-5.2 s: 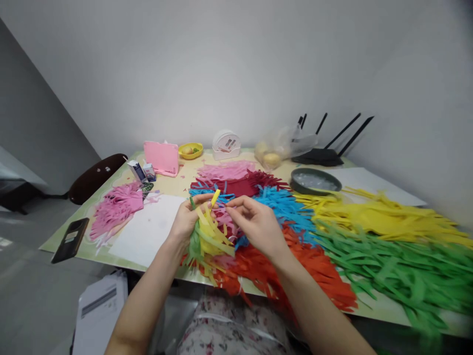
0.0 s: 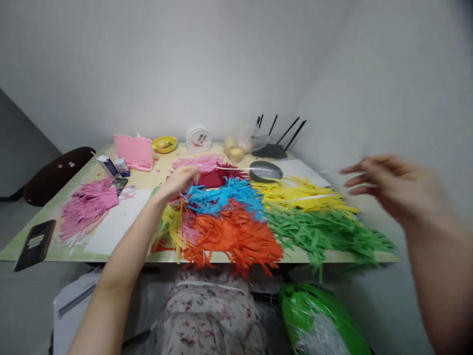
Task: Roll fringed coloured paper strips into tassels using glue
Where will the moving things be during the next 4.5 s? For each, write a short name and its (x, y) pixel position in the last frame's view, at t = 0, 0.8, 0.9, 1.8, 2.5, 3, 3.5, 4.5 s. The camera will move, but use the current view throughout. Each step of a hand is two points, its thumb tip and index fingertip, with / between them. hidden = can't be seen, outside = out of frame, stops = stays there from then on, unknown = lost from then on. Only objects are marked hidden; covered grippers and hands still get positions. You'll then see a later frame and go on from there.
multicoloured paper tassels on a white string: (176, 221) (174, 217) (175, 215) (173, 216) (171, 220) (188, 227) (195, 245) (202, 250)
left hand: (202, 167)/(193, 182) (156, 150)/(154, 164) (154, 151)/(153, 165) (159, 151)/(159, 165) (142, 151)/(143, 164) (100, 129)/(105, 147) (99, 102)/(112, 132) (215, 191)/(223, 177)
right hand: (357, 163)/(355, 166) (232, 207)/(230, 208) (253, 199)/(251, 199) (202, 246)/(202, 249) (202, 244)/(206, 247) (262, 187)/(265, 191) (266, 173)/(275, 169) (187, 164)/(186, 172)

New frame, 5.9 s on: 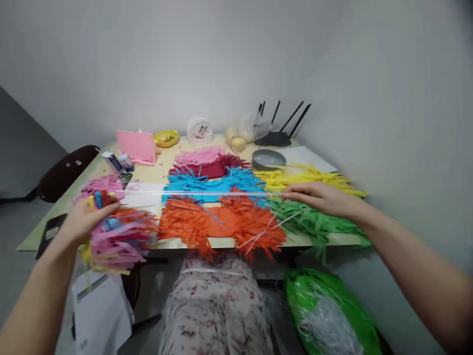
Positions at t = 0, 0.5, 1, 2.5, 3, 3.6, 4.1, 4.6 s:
multicoloured paper tassels on a white string: (117, 235) (94, 228) (181, 233) (330, 268) (261, 202) (290, 228) (218, 230) (175, 215)
right hand: (284, 196)/(286, 204) (366, 164)/(360, 174) (272, 196)/(268, 200) (369, 225)/(354, 230) (385, 267)/(371, 271) (427, 223)/(404, 223) (229, 179)/(219, 177) (218, 235)/(215, 240)

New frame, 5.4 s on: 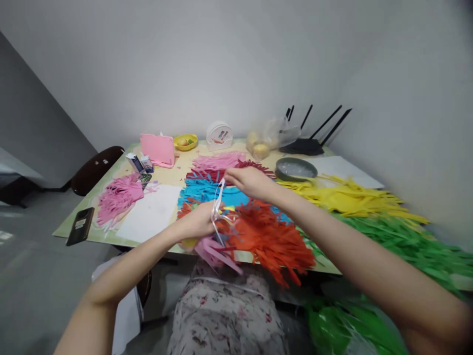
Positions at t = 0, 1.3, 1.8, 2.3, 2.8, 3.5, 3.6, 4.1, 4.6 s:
multicoloured paper tassels on a white string: (220, 235) (167, 234) (178, 234) (174, 235) (169, 220) stops
flat white cardboard packaging envelope: (124, 314) (124, 314) (124, 314) (118, 314) (29, 341) (204, 241) (208, 241) (222, 248) (229, 264)
left hand: (221, 222)/(219, 219) (163, 214)/(164, 209) (129, 286)/(128, 283) (102, 332)/(93, 338) outside (166, 216)/(160, 203) (169, 211)/(165, 201) (191, 215)/(179, 221) (205, 234)/(184, 244)
right hand: (222, 183)/(225, 188) (176, 234)/(163, 217) (177, 226)/(178, 215) (168, 222)/(178, 211) (149, 253)/(140, 234) (220, 249)/(215, 244) (224, 249)/(220, 245) (241, 254)/(234, 249) (254, 257)/(234, 250)

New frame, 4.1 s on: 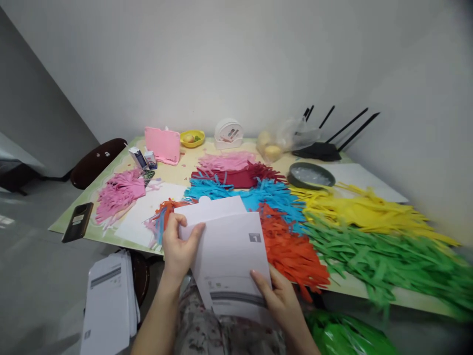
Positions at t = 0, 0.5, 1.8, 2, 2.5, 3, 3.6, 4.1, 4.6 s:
flat white cardboard packaging envelope: (229, 260) (239, 278) (233, 272) (237, 261) (232, 248) (233, 278) (237, 279) (238, 282) (238, 288)
left hand: (198, 223)/(185, 229) (214, 246)/(189, 256) (198, 227)/(199, 240) (208, 234)/(208, 245) (207, 243)/(211, 244) (207, 239)/(200, 236) (208, 243)/(202, 243) (208, 244)/(203, 247) (209, 246)/(202, 240)
right hand: (252, 269)/(243, 261) (269, 277)/(243, 262) (259, 252)/(261, 276) (264, 248)/(264, 267) (260, 250)/(259, 248) (260, 250)/(261, 237) (270, 253)/(276, 252) (272, 254)/(277, 253) (270, 258)/(273, 254)

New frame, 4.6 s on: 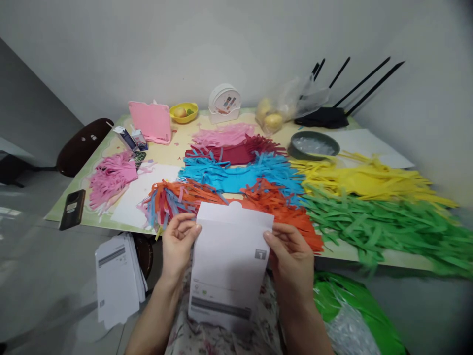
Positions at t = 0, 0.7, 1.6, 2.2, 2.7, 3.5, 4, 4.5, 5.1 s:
flat white cardboard packaging envelope: (230, 264) (227, 283) (221, 277) (222, 277) (216, 282) (215, 279) (227, 263) (208, 266) (179, 271)
left hand: (201, 226)/(194, 221) (196, 233)/(213, 234) (206, 246)/(206, 244) (210, 231)/(208, 229) (207, 230)/(211, 227) (207, 230)/(214, 224) (90, 205)/(90, 205) (79, 211)/(88, 213) (164, 215)/(161, 232)
right hand: (264, 233)/(267, 229) (251, 240)/(241, 242) (225, 245)/(211, 245) (221, 230)/(217, 223) (222, 229)/(223, 220) (222, 226)/(219, 221) (243, 233)/(242, 223) unknown

